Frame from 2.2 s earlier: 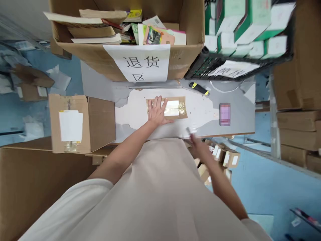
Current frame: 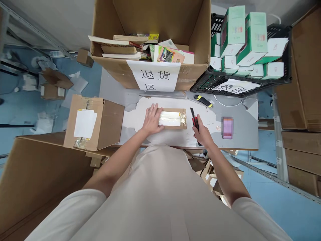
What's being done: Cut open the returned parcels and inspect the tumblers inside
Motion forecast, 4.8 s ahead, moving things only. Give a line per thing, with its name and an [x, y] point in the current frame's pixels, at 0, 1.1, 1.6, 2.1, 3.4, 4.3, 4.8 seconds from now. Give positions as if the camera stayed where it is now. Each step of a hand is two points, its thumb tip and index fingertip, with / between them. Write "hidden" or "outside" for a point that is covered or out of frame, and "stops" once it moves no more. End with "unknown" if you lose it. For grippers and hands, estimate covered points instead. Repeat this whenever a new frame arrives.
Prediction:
red and black utility knife: [196, 125] [190, 130] [187, 133] [202, 125] [198, 130] stops
left hand: [164, 127]/[161, 110] [171, 131]/[167, 109] [171, 131]/[167, 109] [171, 133]/[167, 118] [167, 138]/[166, 124] [151, 130]/[156, 112] [164, 128]/[164, 125]
right hand: [193, 127]/[196, 116] [191, 135]/[189, 124] [190, 141]/[188, 129] [203, 134]/[205, 124] [174, 103]/[175, 99] [173, 141]/[172, 137] [174, 126]/[172, 120]

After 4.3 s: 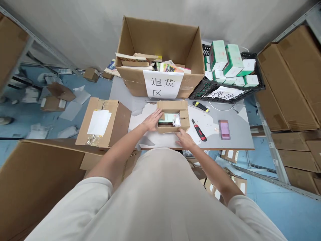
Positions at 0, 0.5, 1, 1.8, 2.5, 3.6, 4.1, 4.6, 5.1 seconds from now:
small taped cardboard parcel: [173, 118] [171, 121] [169, 117] [170, 114] hidden [168, 107] [167, 111] stops
green and white tumbler box: [169, 118] [169, 118] [169, 118] [169, 118] [168, 120] [192, 110] [172, 137] stops
left hand: [158, 129]/[163, 114] [170, 127]/[169, 126] [165, 130]/[157, 112] [164, 132]/[157, 112] unknown
right hand: [178, 139]/[177, 137] [179, 125]/[176, 121] [187, 127]/[187, 118] [192, 120]/[190, 116] [182, 124]/[179, 116] [191, 121]/[195, 109] [171, 144]/[171, 133] [172, 142]/[174, 133] [173, 137]/[171, 134]

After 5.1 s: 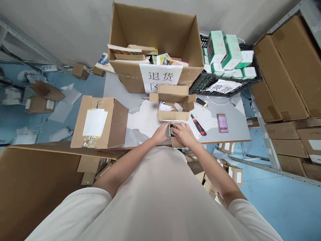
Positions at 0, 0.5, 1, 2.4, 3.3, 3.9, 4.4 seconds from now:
green and white tumbler box: [175, 132] [181, 133] [174, 134] [178, 137] stops
light blue tumbler: hidden [181, 131] [174, 132] [182, 103] [180, 103] [181, 104] [183, 103]
left hand: [172, 138]/[172, 124] [185, 142]/[177, 121] [177, 140]/[175, 124] [168, 123]/[178, 121] [163, 125]/[176, 121] [170, 127]/[166, 114] [166, 124]/[173, 120]
right hand: [175, 134]/[172, 131] [187, 133]/[182, 130] [178, 134]/[176, 131] [197, 77]/[193, 73] [198, 83]/[191, 75] [198, 86]/[194, 76] [201, 86]/[198, 77]

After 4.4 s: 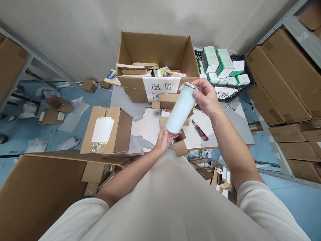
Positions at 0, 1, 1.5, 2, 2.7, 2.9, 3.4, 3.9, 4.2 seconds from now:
small taped cardboard parcel: [171, 109] [171, 109] [171, 109] [171, 109] [171, 109] [171, 109] [171, 109] [180, 103] [182, 101]
green and white tumbler box: [179, 139] [177, 138] [176, 140] [175, 140] [176, 138] [177, 138] [175, 138] [184, 133] [252, 84]
light blue tumbler: [181, 108] [184, 116] [180, 133] [176, 135] [174, 135] [174, 135] hidden hidden hidden
left hand: [167, 128]/[173, 124] [170, 133]/[170, 123] [179, 145]/[176, 131] [175, 145]/[175, 132] [174, 153]/[173, 131] [175, 146]/[172, 131] [175, 145]/[172, 128] [164, 124]/[164, 116] [168, 120]/[168, 118]
right hand: [194, 93]/[192, 86] [194, 115]/[199, 105] [178, 138]/[181, 131] [171, 139]/[178, 133] [184, 147]/[176, 139] [180, 143]/[178, 130] [176, 139]/[173, 132] [187, 137]/[187, 128] [267, 85]/[290, 74]

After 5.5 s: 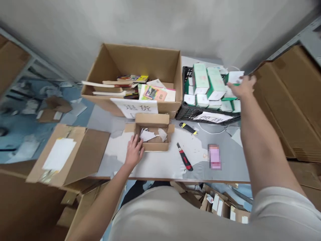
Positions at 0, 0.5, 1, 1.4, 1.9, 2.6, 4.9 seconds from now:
small taped cardboard parcel: [151, 133] [149, 135] [145, 159] [152, 165] outside outside hidden

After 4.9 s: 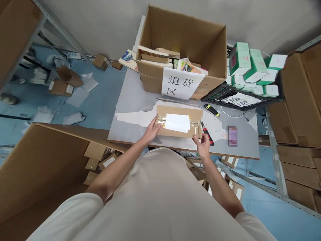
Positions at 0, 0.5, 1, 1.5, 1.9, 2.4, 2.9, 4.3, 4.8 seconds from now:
larger taped cardboard parcel: [179, 122] [182, 124] [181, 123] [181, 128] [179, 129] [184, 134] [183, 126] [182, 129] [186, 130]
left hand: [161, 124]/[158, 116] [167, 131]/[161, 121] [164, 134]/[162, 129] [163, 125]/[163, 128] [161, 141]/[160, 133] [165, 129]/[162, 132] [161, 122]/[163, 126] [162, 141]/[161, 133] [165, 131]/[165, 131]

